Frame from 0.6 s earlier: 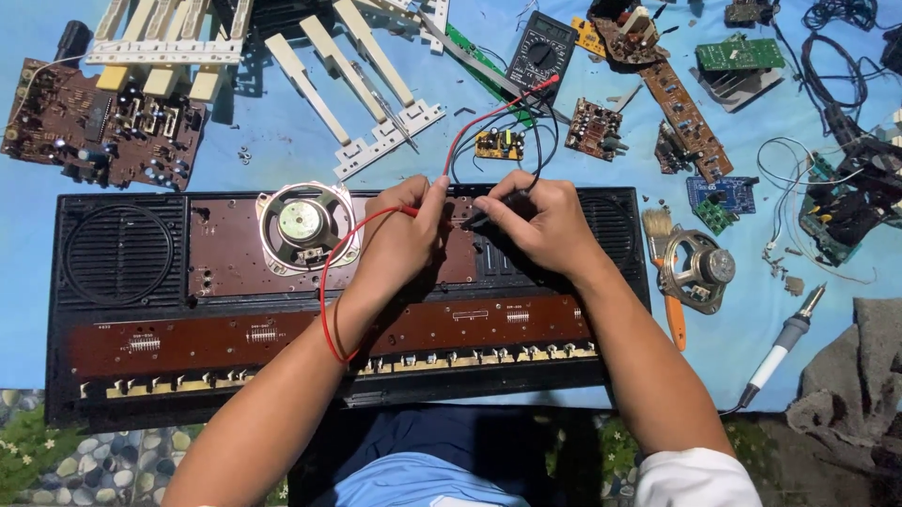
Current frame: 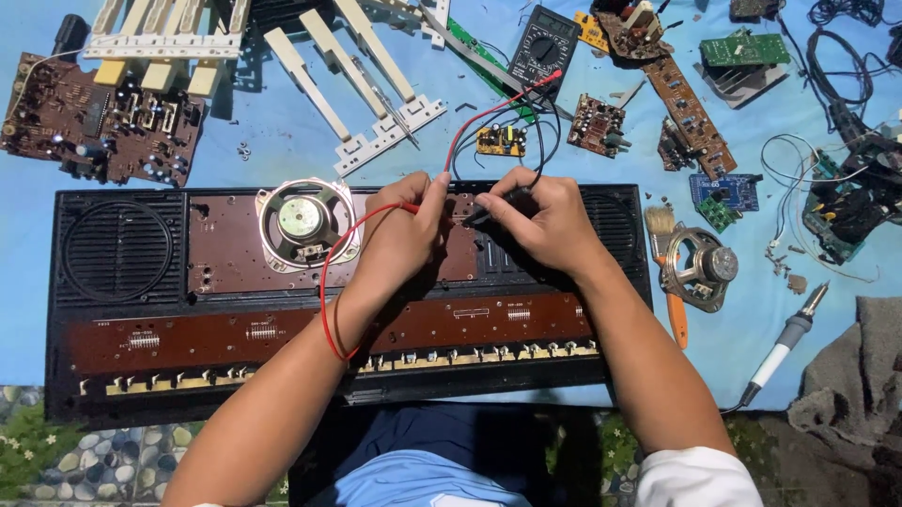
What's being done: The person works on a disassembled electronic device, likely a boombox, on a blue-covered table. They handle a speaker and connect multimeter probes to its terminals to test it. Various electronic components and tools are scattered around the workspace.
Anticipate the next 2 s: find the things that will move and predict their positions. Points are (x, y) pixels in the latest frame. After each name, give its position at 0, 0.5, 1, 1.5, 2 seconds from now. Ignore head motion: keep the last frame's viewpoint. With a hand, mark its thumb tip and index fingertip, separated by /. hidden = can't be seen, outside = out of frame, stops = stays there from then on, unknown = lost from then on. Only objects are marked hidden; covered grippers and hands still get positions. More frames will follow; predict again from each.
red multimeter probe: (424, 211) (422, 215) (425, 199) (429, 199) outside
black multimeter probe: (493, 207) (491, 208) (504, 195) (496, 208) (745, 46)
left hand: (448, 177)/(437, 227) (441, 177)/(430, 225) (441, 163)/(435, 203) (469, 179)/(450, 151) (320, 189)/(287, 159)
right hand: (486, 197)/(493, 205) (483, 196)/(488, 204) (498, 179)/(497, 195) (481, 218)/(475, 191) (701, 4)/(697, 2)

